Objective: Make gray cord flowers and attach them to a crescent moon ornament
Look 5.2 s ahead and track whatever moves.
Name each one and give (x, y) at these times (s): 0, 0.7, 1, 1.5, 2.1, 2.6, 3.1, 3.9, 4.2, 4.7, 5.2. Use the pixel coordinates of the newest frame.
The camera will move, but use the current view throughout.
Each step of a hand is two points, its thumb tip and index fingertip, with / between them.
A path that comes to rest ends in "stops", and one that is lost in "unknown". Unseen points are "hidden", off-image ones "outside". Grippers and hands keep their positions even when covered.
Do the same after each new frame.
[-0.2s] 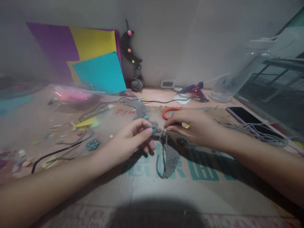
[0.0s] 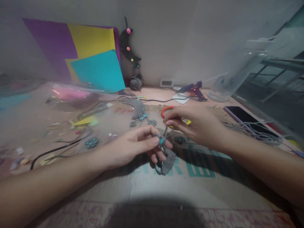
short gray cord: (162, 147) (168, 138) (161, 143) (166, 135) (167, 139) (167, 142) (166, 140) (178, 143) (178, 155) stops
gray cord flower with teal petals: (161, 141) (159, 142) (160, 141) (161, 140) (161, 146) (163, 148) (164, 149) (159, 140) (160, 141) (161, 144) (162, 142)
blue hot glue gun: (192, 89) (192, 89) (192, 89) (192, 89) (192, 89) (192, 89) (192, 89) (192, 89) (192, 89) (200, 92) (213, 97)
left hand: (164, 138)/(158, 142) (161, 142)/(156, 141) (161, 142)/(158, 141) (160, 139)/(157, 146) (161, 142)/(157, 151) (162, 145)/(159, 152) (162, 146)/(161, 152) (161, 136)/(155, 145) (160, 137)/(156, 146) stops
right hand: (167, 120)/(164, 125) (186, 105)/(182, 103) (166, 137)/(151, 122) (173, 126)/(171, 129) (173, 133)/(171, 137) (176, 131)/(169, 137) (175, 132)/(169, 135) (190, 122)/(182, 119) (207, 95)/(210, 96) unknown

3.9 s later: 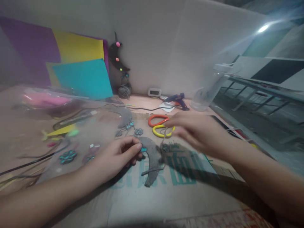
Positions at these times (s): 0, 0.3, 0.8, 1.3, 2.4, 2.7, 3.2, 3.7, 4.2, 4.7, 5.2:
short gray cord: (162, 152) (162, 164) stops
blue hot glue gun: (176, 99) (176, 99) (179, 103) (185, 111) (178, 145) (177, 145) (177, 145) (177, 145) (176, 145) (177, 145) (191, 107)
left hand: (145, 145)/(140, 155) (144, 147)/(141, 156) (144, 151)/(143, 154) (144, 149)/(141, 155) (144, 151)/(141, 157) (144, 151)/(141, 157) (144, 152)/(141, 158) (144, 152)/(141, 158) (144, 152)/(141, 158) (143, 151)/(140, 157) (144, 149)/(141, 155)
right hand: (171, 132)/(165, 129) (188, 106)/(191, 107) unknown

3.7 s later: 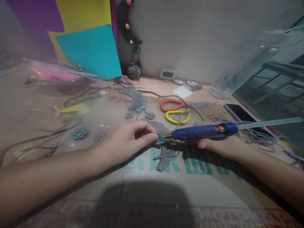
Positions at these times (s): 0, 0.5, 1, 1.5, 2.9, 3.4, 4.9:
short gray cord: (176, 151) (176, 151) (176, 151) (176, 151) (176, 151) (176, 151) (169, 137)
blue hot glue gun: (205, 132) (205, 132) (206, 132) (241, 80) hidden (191, 82) (191, 82)
right hand: (192, 145)/(190, 139) (192, 145)/(186, 138) (193, 144)/(198, 141) (215, 93)/(209, 99) unknown

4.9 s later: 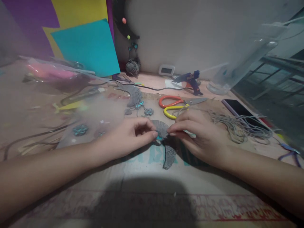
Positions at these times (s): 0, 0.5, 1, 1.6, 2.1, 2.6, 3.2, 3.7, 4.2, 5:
short gray cord: (167, 132) (163, 134) (162, 132) (169, 129) (166, 134) (162, 135) (162, 136) (162, 135) (161, 135) (168, 130)
right hand: (174, 129)/(170, 133) (168, 134)/(166, 134) (168, 140)/(163, 132) (195, 101)/(192, 103) (171, 133)/(160, 118) (163, 134)/(164, 137) (162, 136)/(166, 139) (164, 136)/(165, 137) (162, 135)/(164, 137) (181, 120)/(172, 118)

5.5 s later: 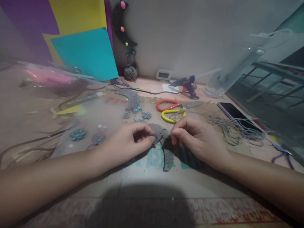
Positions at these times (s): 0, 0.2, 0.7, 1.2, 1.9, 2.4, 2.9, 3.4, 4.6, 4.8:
short gray cord: (165, 134) (165, 133) (160, 135) (158, 137) (161, 134) (160, 136) (160, 137) (160, 136) (169, 135) (170, 139)
gray cord flower with teal petals: (157, 139) (157, 139) (157, 139) (156, 139) (157, 136) (156, 138) (156, 139) (158, 140) (156, 139) (153, 153)
left hand: (155, 139)/(152, 143) (155, 139)/(152, 143) (154, 139)/(153, 143) (156, 138)/(156, 141) (150, 129)/(155, 123) (151, 127)/(147, 131) (149, 125)/(145, 138) (155, 137)/(152, 143) (151, 141)/(153, 142) (146, 149)/(154, 151)
right hand: (170, 130)/(175, 138) (171, 130)/(170, 136) (161, 138)/(156, 133) (158, 141)/(158, 144) (162, 140)/(164, 142) (159, 142)/(162, 145) (159, 142)/(159, 144) (161, 138)/(161, 140) (179, 124)/(186, 125) (182, 126)/(185, 131)

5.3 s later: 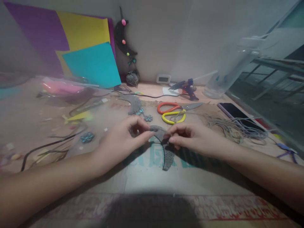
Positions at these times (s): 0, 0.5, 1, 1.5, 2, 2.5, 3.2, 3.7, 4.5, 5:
short gray cord: (165, 137) (169, 118) (159, 117) (159, 119) (164, 125) (166, 143) (169, 135) (166, 135) (167, 139) (167, 139)
gray cord flower with teal petals: (164, 144) (175, 134) (156, 127) (157, 130) (157, 132) (156, 140) (159, 140) stops
left hand: (153, 133)/(147, 134) (157, 133)/(152, 123) (160, 136)/(160, 119) (157, 133)/(157, 140) (155, 137)/(151, 143) (151, 137)/(153, 138) (157, 138)/(159, 140) stops
right hand: (168, 139)/(165, 136) (170, 107)/(171, 116) (161, 111)/(166, 120) (162, 109)/(165, 117) (167, 121)/(160, 115) (189, 100)/(185, 102) (160, 86)/(161, 93) (134, 95)/(134, 95) (120, 98)/(121, 98) (128, 97)/(126, 97)

